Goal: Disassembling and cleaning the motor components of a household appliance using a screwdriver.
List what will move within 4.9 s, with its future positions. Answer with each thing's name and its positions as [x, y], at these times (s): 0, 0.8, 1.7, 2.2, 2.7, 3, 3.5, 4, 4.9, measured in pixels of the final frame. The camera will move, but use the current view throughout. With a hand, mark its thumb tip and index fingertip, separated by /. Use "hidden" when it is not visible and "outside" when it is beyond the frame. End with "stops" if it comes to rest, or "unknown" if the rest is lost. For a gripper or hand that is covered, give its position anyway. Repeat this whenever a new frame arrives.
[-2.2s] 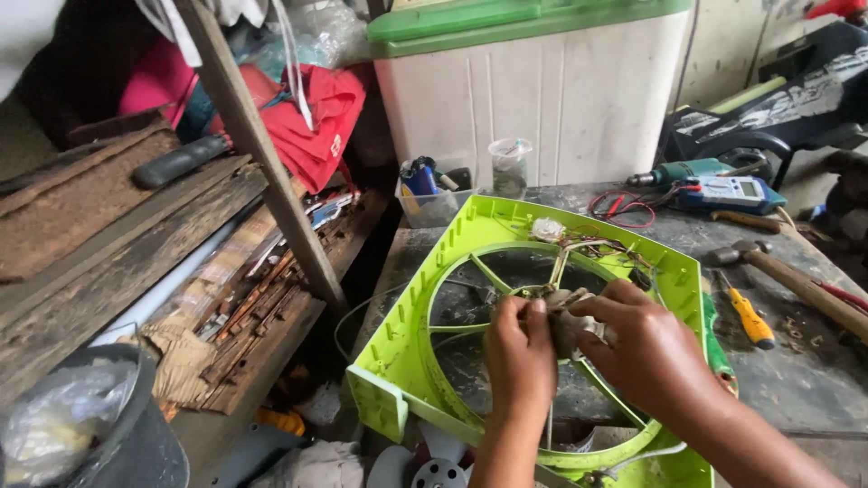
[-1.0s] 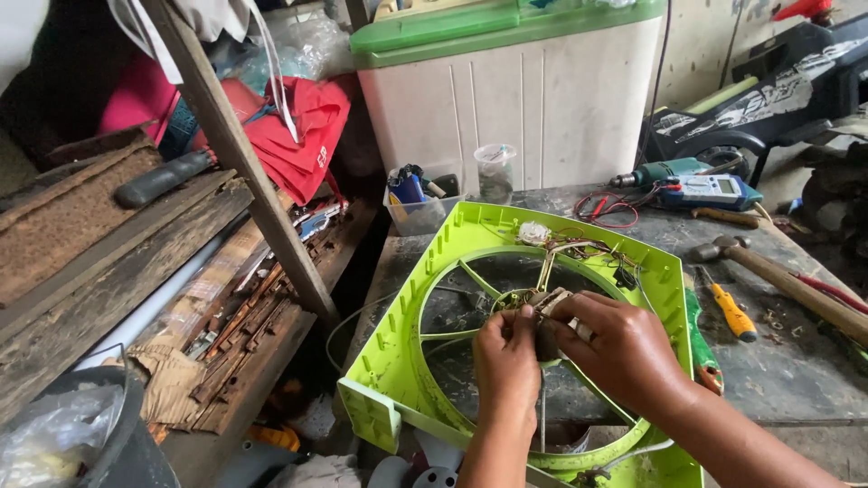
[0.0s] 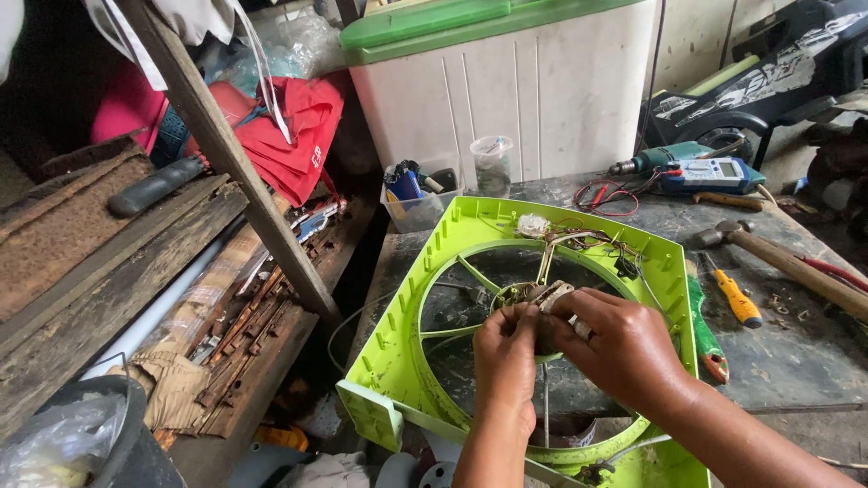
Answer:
round metal fan motor: [548, 314] [544, 314] [537, 310] [539, 321] [536, 319] [530, 311] [532, 311] [581, 325] [541, 314]
stars-and-stripes handled screwdriver: hidden hidden hidden outside outside outside [812, 371] [726, 386] hidden
left hand: [534, 308]/[541, 315] [529, 307]/[536, 309] [528, 305]/[536, 300] [524, 337]/[502, 310] [552, 339]/[508, 299] [531, 310]/[498, 291] [520, 309]/[513, 299] [571, 352]/[542, 308] [552, 317]/[505, 289]
right hand: [550, 321]/[552, 318] [551, 321]/[548, 314] [550, 307]/[561, 321] [811, 296]/[811, 312] [832, 250]/[822, 248] [781, 262]/[766, 248] [676, 316]/[658, 309] [625, 347]/[594, 291] [679, 325]/[645, 296]

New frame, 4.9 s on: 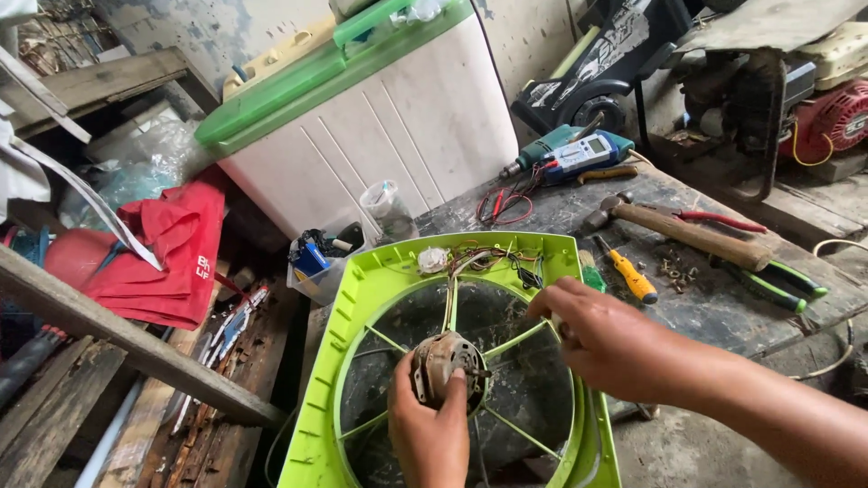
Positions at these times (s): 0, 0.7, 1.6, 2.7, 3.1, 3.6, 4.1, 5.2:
round metal fan motor: [450, 371] [452, 374] [442, 386] [430, 388] [426, 387] [426, 386] [431, 384] [434, 387]
stars-and-stripes handled screwdriver: hidden [556, 331] [544, 351] [559, 334] [562, 330] [582, 296] [588, 294] [506, 375]
left hand: [459, 373]/[410, 356] [417, 368]/[421, 361] [398, 375]/[415, 370] [399, 388]/[400, 374] [394, 391]/[396, 374] [393, 387]/[393, 374] [397, 387]/[399, 371] [399, 390]/[401, 373]
right hand: [570, 346]/[533, 325] [579, 334]/[618, 301] [569, 350]/[590, 333] unknown

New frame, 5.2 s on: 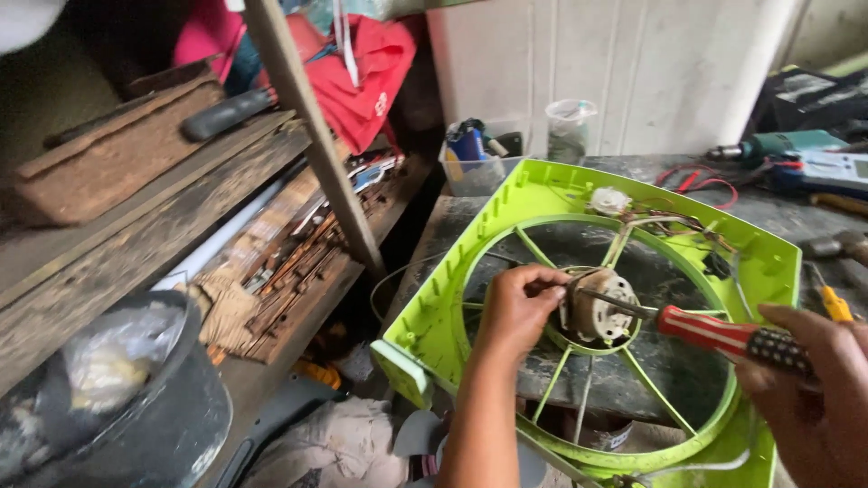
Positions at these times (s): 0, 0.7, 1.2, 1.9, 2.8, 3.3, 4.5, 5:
round metal fan motor: [599, 306] [608, 304] [611, 303] [614, 305] [616, 303] [615, 302] [613, 305] [618, 299]
stars-and-stripes handled screwdriver: [705, 331] [718, 331] [716, 324] [725, 318] [726, 319] [729, 316] [728, 323] [773, 313]
left hand: [562, 292]/[569, 279] [559, 292]/[572, 282] [563, 292]/[575, 283] [566, 288]/[578, 287] [568, 296]/[576, 285] [568, 290]/[577, 285] [566, 285]/[576, 286] [577, 282]/[584, 284]
right hand: [748, 367]/[766, 312] [742, 367]/[750, 317] [742, 357]/[752, 313] [762, 353]/[766, 303] [757, 351]/[779, 289] [761, 346]/[779, 292] [760, 345]/[772, 310] [835, 324]/[867, 283]

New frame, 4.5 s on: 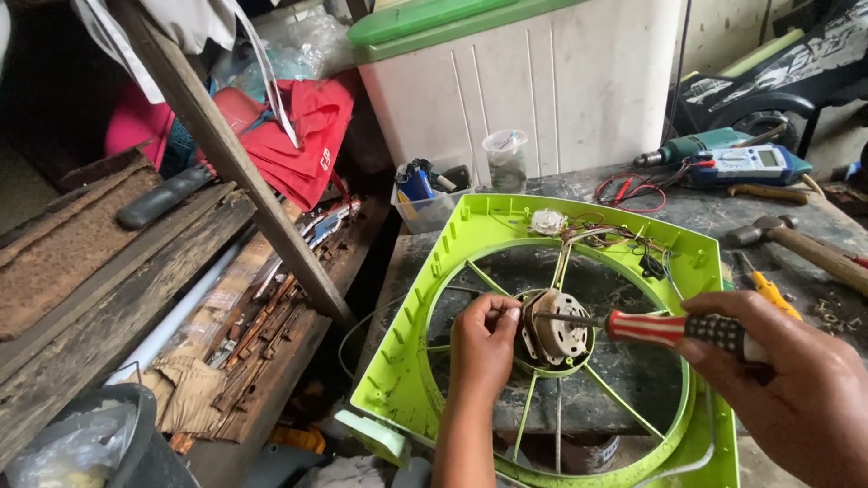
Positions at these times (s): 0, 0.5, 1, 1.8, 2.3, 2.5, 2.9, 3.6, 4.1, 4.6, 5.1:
round metal fan motor: [555, 327] [554, 322] [554, 327] [561, 322] [576, 323] [589, 316] [579, 307] [579, 307] [579, 307] [564, 315] [551, 323]
stars-and-stripes handled screwdriver: [654, 329] [690, 314] [746, 378] [706, 369] hidden hidden hidden hidden outside outside outside
left hand: [512, 313]/[521, 312] [519, 309]/[525, 310] [526, 311]/[535, 309] [540, 310]/[544, 307] [597, 310]/[600, 306] [605, 310]/[610, 304] [666, 303]/[679, 308] [701, 304]/[703, 298] [723, 318]/[718, 289] [562, 294]/[536, 274] [544, 327]/[532, 289]
right hand: [683, 346]/[688, 311] [740, 317]/[758, 275] [594, 298]/[588, 298] [589, 294]/[586, 301] [625, 307]/[622, 309] [639, 311]/[636, 310] [713, 298]/[714, 296] [739, 295]/[751, 298] [792, 272]/[783, 295] outside outside

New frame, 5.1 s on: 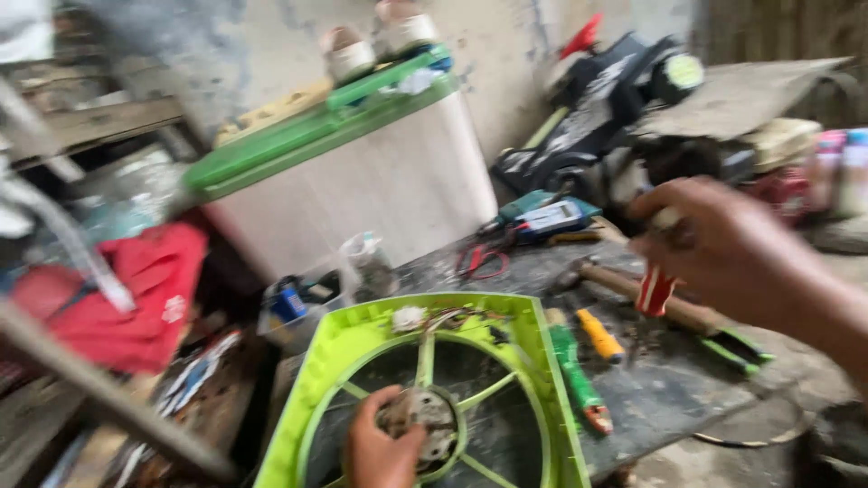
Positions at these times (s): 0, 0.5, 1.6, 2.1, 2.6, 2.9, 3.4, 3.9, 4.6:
round metal fan motor: [422, 424] [402, 468] [415, 444] [408, 456] [403, 460] [400, 460] [406, 457] [409, 448] [408, 447]
stars-and-stripes handled screwdriver: [658, 282] [518, 357] [483, 399] [485, 402] [496, 406] [507, 396] [489, 399] stops
lime green plastic fan frame: [423, 404] [413, 421] [409, 435] [409, 446] [407, 460] [409, 458] [415, 455] [417, 432] [421, 428]
left hand: [418, 430]/[401, 392] [407, 483]/[393, 428] [376, 429]/[386, 407] [373, 431]/[386, 419] [371, 437]/[385, 419] [372, 434]/[382, 421] [373, 436]/[383, 424] [371, 436]/[380, 425] [370, 436]/[375, 424]
right hand: [635, 248]/[635, 224] [530, 366]/[549, 339] [502, 407]/[521, 391] [507, 409]/[528, 390] [525, 409]/[541, 390] [536, 392]/[551, 372] [515, 401]/[517, 369] [506, 437]/[505, 396] [500, 420]/[481, 391]

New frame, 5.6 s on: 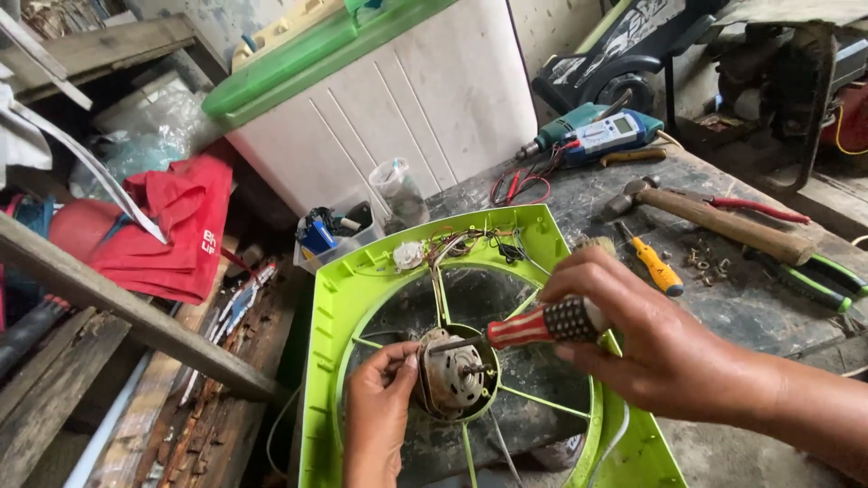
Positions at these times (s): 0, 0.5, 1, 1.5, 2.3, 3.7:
round metal fan motor: [453, 375] [453, 373] [454, 373] [454, 375] [459, 374] [444, 357]
stars-and-stripes handled screwdriver: [529, 327] [526, 327] [517, 327] [520, 325] [546, 280] [776, 221]
lime green plastic fan frame: [464, 363] [464, 363] [465, 364] [465, 366] [452, 369] [445, 348]
left hand: [413, 362]/[423, 348] [414, 363]/[423, 347] [414, 363]/[424, 348] [412, 362]/[421, 349] [417, 357]/[420, 358] [542, 331]/[538, 335]
right hand: [558, 347]/[544, 305] [545, 335]/[554, 311] [546, 330]/[533, 313] [541, 333]/[536, 310] [574, 254]/[576, 230] [846, 206]/[859, 183]

